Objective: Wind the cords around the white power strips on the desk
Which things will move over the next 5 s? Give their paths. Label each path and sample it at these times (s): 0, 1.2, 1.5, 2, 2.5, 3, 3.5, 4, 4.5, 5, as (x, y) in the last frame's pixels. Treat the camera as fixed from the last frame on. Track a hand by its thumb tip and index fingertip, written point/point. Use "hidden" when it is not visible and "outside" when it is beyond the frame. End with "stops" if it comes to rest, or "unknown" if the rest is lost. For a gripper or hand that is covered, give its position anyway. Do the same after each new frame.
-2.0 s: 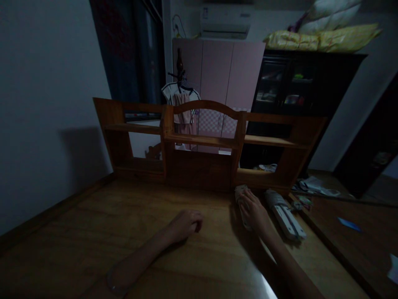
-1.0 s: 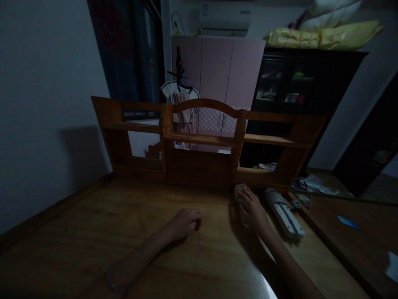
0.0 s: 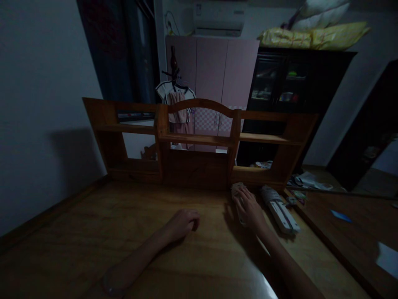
cream power strip with wound cord: (240, 203) (240, 203) (240, 203) (240, 203) (240, 203) (240, 203) (240, 203) (240, 203) (243, 205) (225, 210)
right hand: (237, 199)/(236, 190) (240, 200)/(238, 190) (239, 201)/(238, 190) (240, 201)/(239, 191) (239, 201)/(239, 190) (240, 201)/(238, 191) (240, 201)/(238, 191) (240, 201)/(238, 191) (244, 197)/(250, 208) (227, 204)/(230, 214)

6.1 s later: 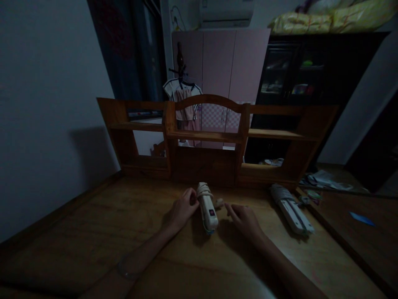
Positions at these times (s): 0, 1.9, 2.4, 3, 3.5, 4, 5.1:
cream power strip with wound cord: (207, 208) hidden hidden (83, 207) stops
white power strip with grey wound cord: (291, 210) (291, 210) (290, 208) (270, 208) (183, 201) (126, 195) (132, 192)
right hand: (228, 205)/(227, 216) (238, 206)/(240, 216) (294, 212)/(302, 202) (272, 222)/(277, 207) (181, 216)/(187, 196) (115, 206)/(131, 189) (236, 203)/(235, 213)

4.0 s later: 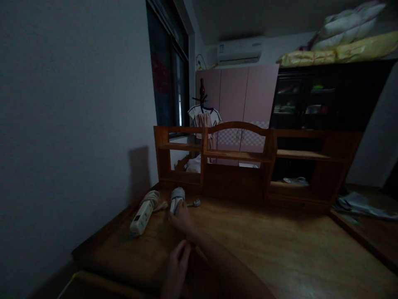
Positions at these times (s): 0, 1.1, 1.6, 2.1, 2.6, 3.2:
white power strip with grey wound cord: (177, 204) (186, 201) (186, 201) (198, 203) (210, 205) (251, 221)
left hand: (191, 242)/(191, 246) (213, 197)/(212, 194) (189, 197)/(179, 192) unknown
right hand: (171, 213)/(180, 200) (276, 218)/(274, 229) (272, 219)/(277, 233) (271, 219)/(276, 234) (272, 218)/(278, 232) (277, 218)/(273, 215)

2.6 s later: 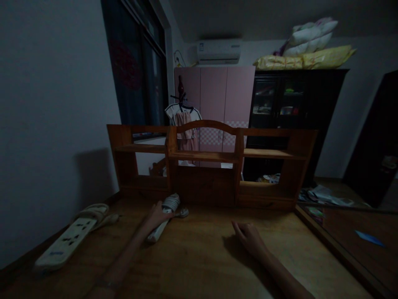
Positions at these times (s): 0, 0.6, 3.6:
white power strip with grey wound cord: (164, 218) (203, 234) (204, 244)
left hand: (174, 213)/(166, 205) (211, 225)/(212, 222) (210, 229)/(215, 232)
right hand: (233, 224)/(239, 239) (237, 225)/(234, 221) (243, 217)/(242, 217)

